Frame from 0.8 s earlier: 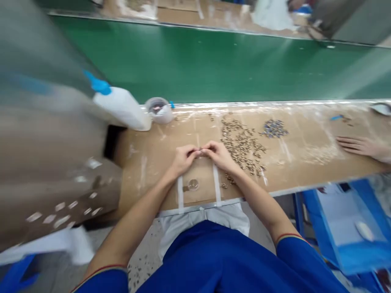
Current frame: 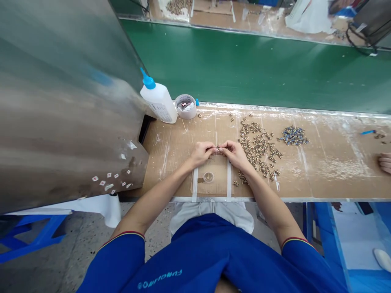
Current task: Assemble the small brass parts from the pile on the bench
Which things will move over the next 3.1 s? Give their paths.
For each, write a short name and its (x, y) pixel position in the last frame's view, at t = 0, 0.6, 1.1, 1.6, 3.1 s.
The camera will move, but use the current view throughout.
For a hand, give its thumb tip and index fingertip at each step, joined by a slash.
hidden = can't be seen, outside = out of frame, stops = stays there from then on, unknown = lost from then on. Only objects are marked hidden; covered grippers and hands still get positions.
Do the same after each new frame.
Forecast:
small brass and grey assembly: (218, 150) (244, 168) (280, 199) (289, 184) hidden
bunch of grey and brass assemblies: (294, 136) (294, 136) (294, 136) (294, 136) (290, 115)
left hand: (218, 149)/(216, 154) (244, 171)/(239, 172) (277, 197)/(264, 205) (301, 188)/(270, 196) (184, 136)/(181, 141)
right hand: (215, 149)/(220, 151) (247, 173)/(245, 170) (287, 201)/(287, 216) (299, 190)/(280, 178) (276, 114)/(294, 109)

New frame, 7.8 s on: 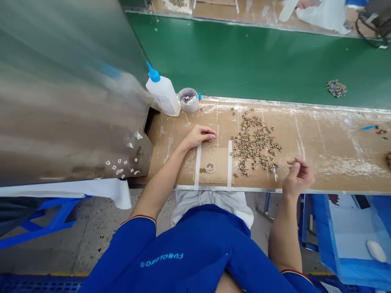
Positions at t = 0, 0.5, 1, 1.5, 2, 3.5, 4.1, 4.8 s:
thin wooden glue stick: hidden (210, 164) (210, 166) (222, 146) (221, 136) (215, 149) hidden hidden
right hand: (294, 161)/(290, 159) (208, 162)/(209, 164) (211, 166)/(208, 169) (225, 142)/(225, 145) (224, 130)/(225, 133) (218, 154)/(216, 156) (240, 120)/(237, 119) (235, 113)/(232, 116)

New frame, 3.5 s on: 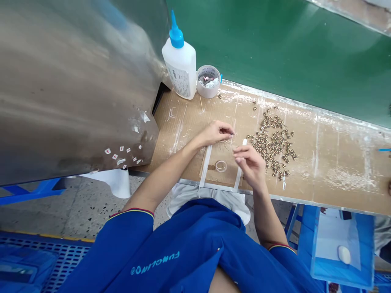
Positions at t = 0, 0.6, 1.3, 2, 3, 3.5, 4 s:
small brass part: hidden (254, 108) (253, 111) (237, 128) (233, 133) (232, 133) (234, 130)
left hand: (231, 138)/(234, 137) (230, 133)/(232, 133) (230, 133)/(232, 133) (231, 131)/(231, 134) (230, 134)/(227, 139) (229, 136)/(225, 139) (230, 132)/(231, 135)
right hand: (236, 156)/(232, 158) (262, 119)/(258, 117) (254, 109)/(250, 111) (235, 126)/(236, 126) (230, 132)/(234, 134) (229, 135)/(232, 137) (233, 130)/(234, 132)

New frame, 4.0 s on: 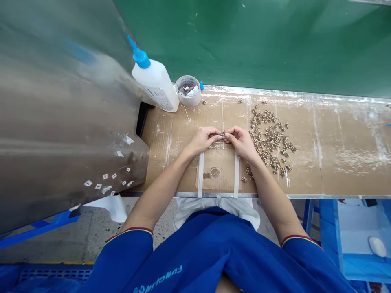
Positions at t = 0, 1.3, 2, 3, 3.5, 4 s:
small grey piece: (222, 134) (220, 136) (221, 134) (305, 121) stops
small brass part: (224, 133) (222, 135) (222, 133) (305, 121) stops
right hand: (221, 134)/(224, 135) (219, 136)/(223, 138) (219, 136)/(223, 136) (312, 121)/(310, 124) (309, 132)/(306, 132) (307, 138)/(301, 138)

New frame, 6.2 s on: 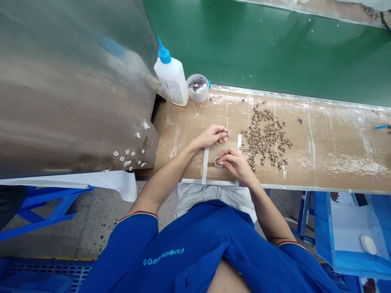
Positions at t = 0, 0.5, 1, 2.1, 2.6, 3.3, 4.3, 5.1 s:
thin wooden glue stick: (219, 160) (237, 133) (236, 132) (233, 134) (234, 142) (232, 142) (232, 136) (239, 142)
right hand: (220, 160)/(218, 165) (244, 126)/(241, 129) (242, 127)/(239, 130) (235, 132)/(232, 134) (236, 143)/(234, 147) (233, 141)/(231, 146) (234, 131)/(233, 135) (240, 141)/(238, 144)

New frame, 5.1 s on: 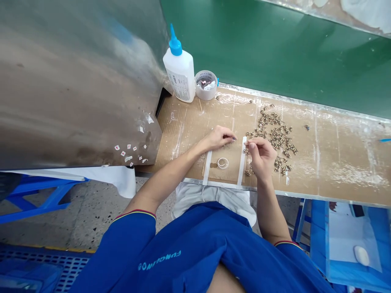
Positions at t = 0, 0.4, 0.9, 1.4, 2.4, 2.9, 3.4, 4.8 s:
thin wooden glue stick: (245, 144) (222, 163) hidden hidden hidden hidden hidden hidden
left hand: (232, 141)/(236, 142) (232, 140)/(236, 142) (233, 139)/(231, 142) (232, 135)/(226, 140) (229, 137)/(221, 141) (229, 137)/(223, 141) (231, 134)/(226, 141) (229, 136)/(225, 143)
right hand: (247, 143)/(243, 145) (224, 166)/(220, 166) (249, 146)/(247, 145) (254, 143)/(250, 143) (233, 129)/(233, 131) (232, 132)/(231, 133) (230, 133)/(232, 135) (229, 134)/(233, 137)

